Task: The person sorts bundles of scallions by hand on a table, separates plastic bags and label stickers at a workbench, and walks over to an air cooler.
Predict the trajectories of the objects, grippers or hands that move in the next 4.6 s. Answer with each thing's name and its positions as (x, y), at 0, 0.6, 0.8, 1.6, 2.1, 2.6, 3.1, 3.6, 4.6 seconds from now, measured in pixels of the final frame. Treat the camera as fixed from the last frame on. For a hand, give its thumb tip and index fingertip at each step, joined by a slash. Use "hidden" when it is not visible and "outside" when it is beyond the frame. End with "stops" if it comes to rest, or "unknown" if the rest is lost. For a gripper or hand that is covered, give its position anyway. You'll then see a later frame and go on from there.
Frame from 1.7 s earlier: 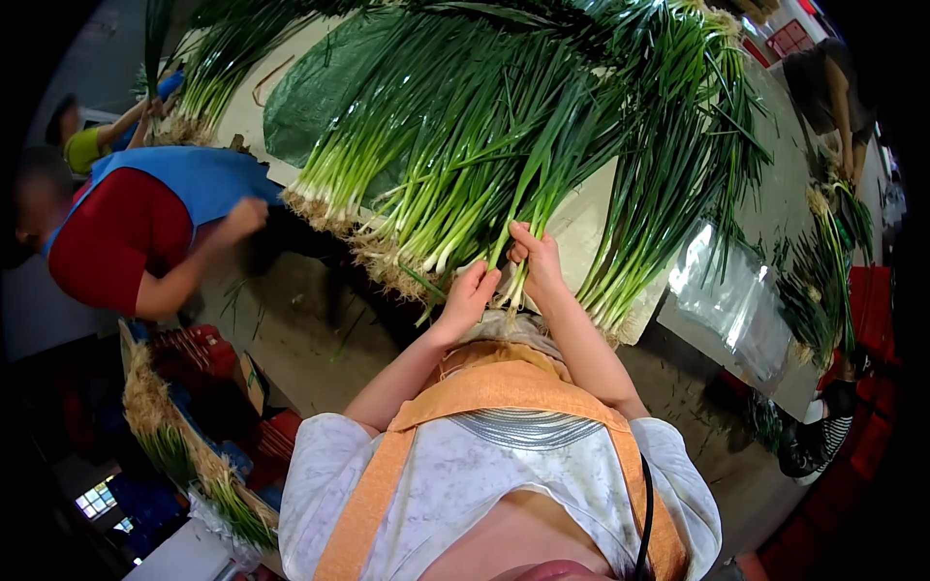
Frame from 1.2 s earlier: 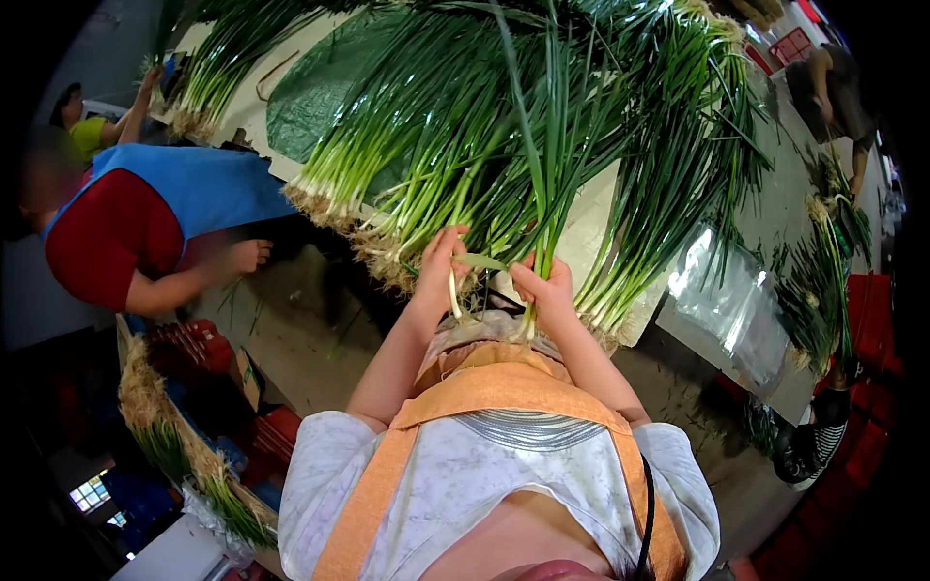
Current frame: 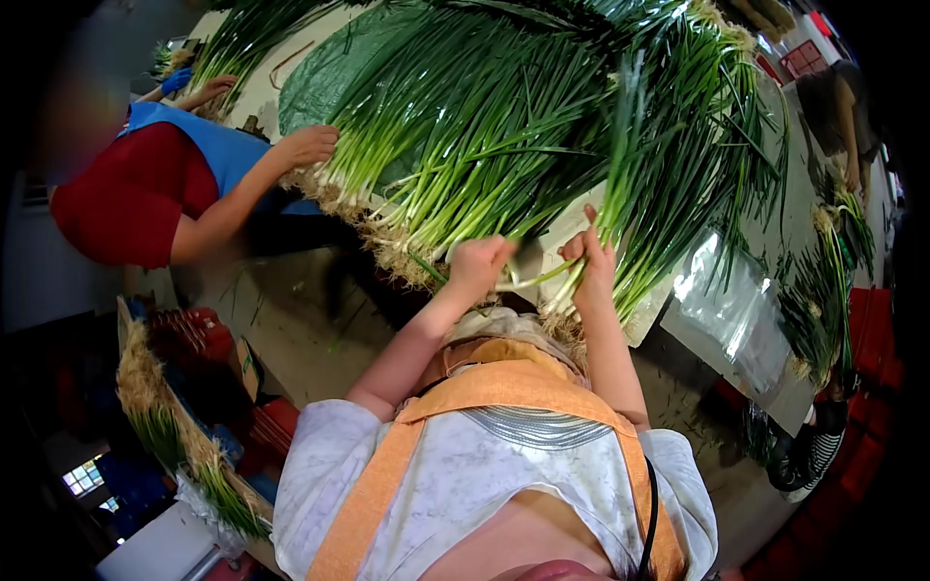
small handful of scallions: (615, 189) (692, 218) (623, 210) hidden hidden hidden hidden hidden hidden
bundle of scallions: (666, 211) (666, 211) (666, 211) (667, 244) (688, 226) (725, 238) (724, 274) (650, 380) outside
left hand: (517, 247)/(503, 256) (454, 193)/(437, 182) (577, 242)/(575, 208) (564, 245)/(565, 223) (638, 301)/(605, 252) (648, 321)/(621, 283) (636, 376)/(618, 341) (575, 463)/(549, 444) (487, 569)/(468, 559)
right hand: (592, 225)/(585, 210) (668, 238)/(658, 213) (607, 252)/(590, 229) (637, 298)/(652, 295) (648, 291)/(643, 290) (644, 300)/(631, 310) (676, 377)/(657, 365) (710, 283)/(689, 253) (428, 495)/(420, 489)

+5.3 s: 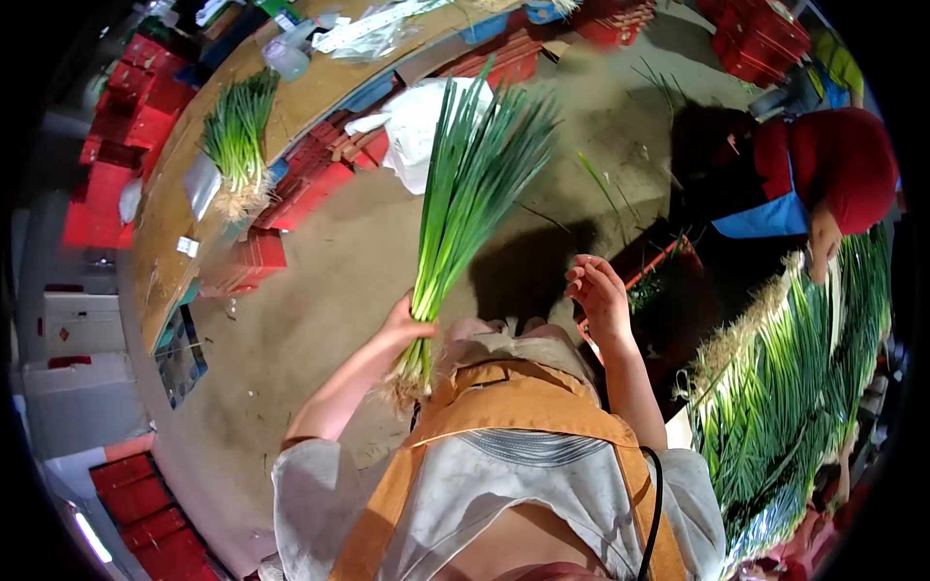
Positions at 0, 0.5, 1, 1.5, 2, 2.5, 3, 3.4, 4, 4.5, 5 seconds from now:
bundle of scallions: (455, 225) (440, 259) (445, 275) (448, 276) (452, 279) (429, 287) (378, 279) (379, 296) (261, 372) (193, 298) (159, 205)
left hand: (437, 332)/(434, 293) (426, 405)/(412, 365) (436, 423)/(422, 381) (437, 418)/(424, 378) (435, 417)/(421, 381) (427, 414)/(410, 373) (398, 337)/(405, 321) (400, 330)/(408, 332) (276, 377)/(280, 374) (214, 312)/(210, 308) (177, 213)/(170, 208)
right hand: (590, 265)/(579, 259) (592, 186)/(588, 176) (591, 199)/(587, 196) (545, 252)/(537, 254) (647, 177)/(597, 155) (609, 198)/(581, 179) (488, 330)/(474, 304) (465, 373)/(443, 341) (546, 244)/(536, 250) (406, 188)/(407, 193) (334, 140)/(339, 143)

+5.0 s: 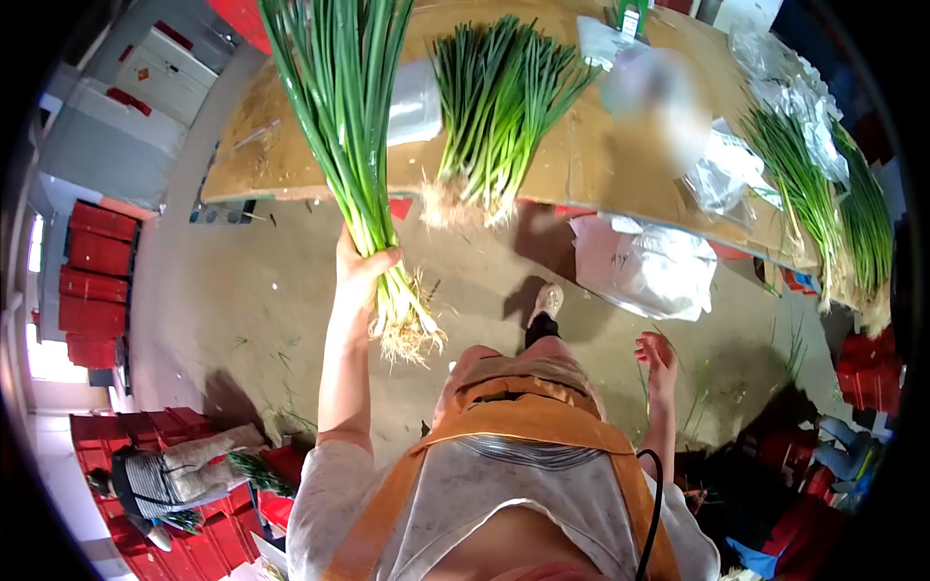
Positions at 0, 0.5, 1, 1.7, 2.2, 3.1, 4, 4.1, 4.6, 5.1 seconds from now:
bundle of scallions: (356, 167) (484, 119) (486, 97) (486, 109) (488, 110) (490, 100) stops
pile of trimmed scallions: (494, 123) (494, 123) (494, 123) (513, 117) (510, 117) (516, 113) stops
left hand: (398, 255)/(383, 215) (489, 145)/(453, 123) (502, 136)/(455, 107) (474, 140)/(451, 133) (497, 126)/(455, 134) (369, 162)/(369, 163) (432, 263)/(435, 259) (434, 266)/(437, 263) (442, 281)/(443, 278) (355, 309)/(353, 307)
right hand: (648, 340)/(643, 335) (633, 182)/(629, 181) (548, 161)/(552, 156) (512, 137)/(519, 146) (517, 140)/(526, 131) (660, 245)/(644, 254) (557, 328)/(556, 325) (556, 324)/(552, 326) (580, 291)/(575, 301) (644, 260)/(644, 264)

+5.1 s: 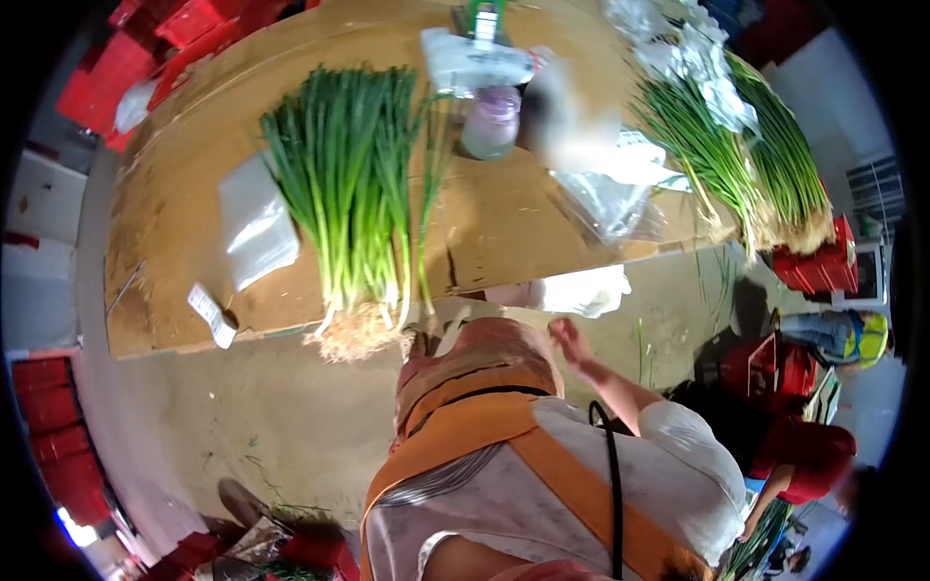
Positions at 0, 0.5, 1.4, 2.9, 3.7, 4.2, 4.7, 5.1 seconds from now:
stack of clear plastic bags: (610, 196) (607, 197) (605, 183) (496, 253) (417, 311) (331, 394) (235, 510) (210, 539)
single clear plastic bag: hidden hidden hidden hidden (581, 200) (583, 221) (376, 257) (233, 376)
left hand: (305, 462)/(301, 458) (274, 463)/(270, 459) (371, 447)/(367, 443) (472, 276)/(462, 269) (402, 332)/(381, 320) (293, 469)/(273, 438) (240, 530)/(224, 525) (220, 539)/(218, 538)
right hand: (552, 327)/(553, 326) (623, 240)/(629, 238) (608, 203)/(610, 212) (565, 274)/(555, 281) (632, 220)/(624, 215) (620, 226)/(617, 221) (416, 279)/(413, 261) (249, 389)/(249, 394)

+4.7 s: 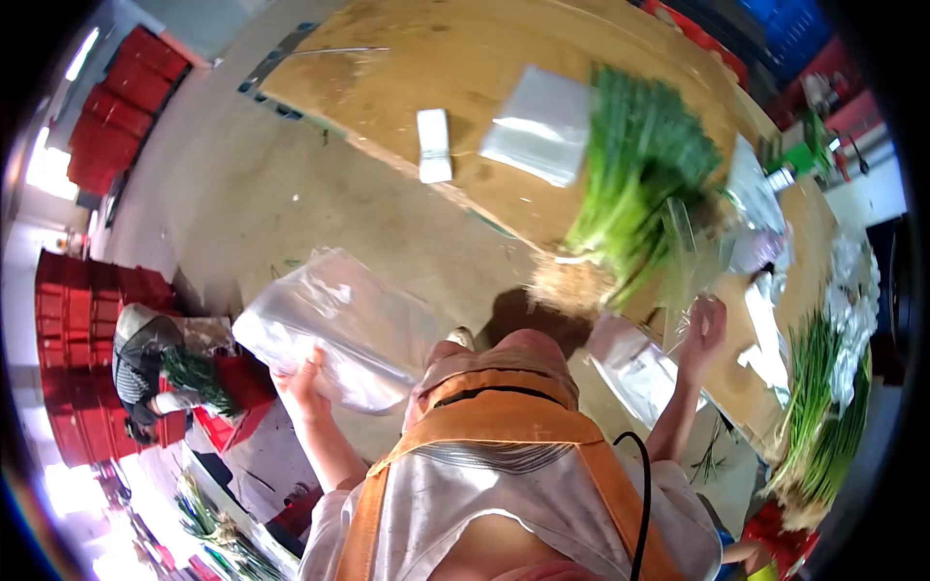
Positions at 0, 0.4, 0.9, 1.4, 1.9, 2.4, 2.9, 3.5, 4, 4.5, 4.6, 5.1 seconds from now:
stack of clear plastic bags: (337, 331) (225, 317) (294, 155) (343, 63) (414, 23) (432, 51) (430, 52) (417, 26) (382, 30) (412, 67) (412, 63) (406, 57)
single clear plastic bag: (686, 269) (491, 219) (498, 157) (505, 99) (510, 49) (504, 93) (486, 95) (439, 77) (390, 99) (399, 122) (400, 123) (411, 125)
left hand: (313, 354)/(291, 330) (246, 332)/(244, 328) (261, 207)/(274, 192) (294, 78)/(306, 69) (392, 22)/(402, 15) (407, 53)/(424, 37) (416, 55)/(421, 52) (413, 9)/(418, 10) outside (445, 41)/(458, 20) (437, 50)/(449, 34) (383, 112)/(409, 84)
right hand: (698, 309)/(706, 297) (497, 245)/(492, 249) (366, 179)/(356, 131) (423, 116)/(415, 105) (450, 43)/(454, 43) (472, 79)/(476, 81) (476, 87)/(483, 84) (435, 59)/(450, 62) (381, 71)/(393, 73) (408, 93)/(417, 100) (410, 95)/(417, 100) (414, 100)/(423, 102)

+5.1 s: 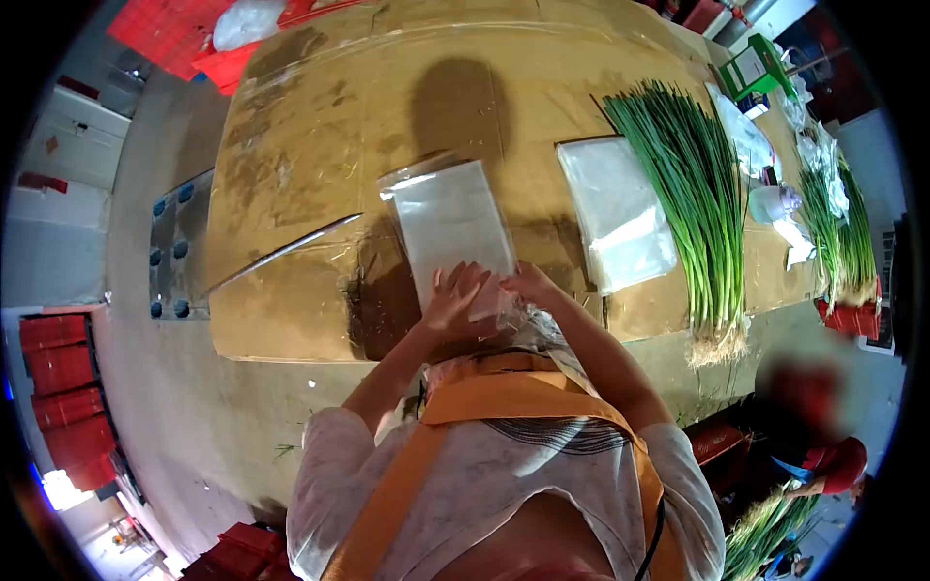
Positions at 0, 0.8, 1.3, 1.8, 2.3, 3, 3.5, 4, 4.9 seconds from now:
single clear plastic bag: (523, 317) (584, 316) (595, 304) (507, 236) (503, 244) (511, 252) (505, 272) (445, 244) (457, 129)
single clear plastic bag: hidden (593, 324) (612, 315) (556, 285) (583, 248) (594, 263) (595, 257) (596, 249) (487, 247)
left hand: (492, 329)/(486, 273) (462, 308)/(457, 261) (559, 302)/(563, 301) (478, 243)/(486, 243) (471, 262)/(470, 261) (480, 266)/(482, 264) (470, 265)/(472, 271) (440, 243)/(440, 225) (403, 106)/(386, 104)
right hand: (497, 283)/(499, 274) (603, 259)/(590, 258) (681, 263)/(657, 241) (584, 310)/(582, 287) (634, 288)/(626, 299) (652, 286)/(644, 287) (658, 284)/(657, 291) (670, 292)/(667, 284) (517, 235)/(513, 235)

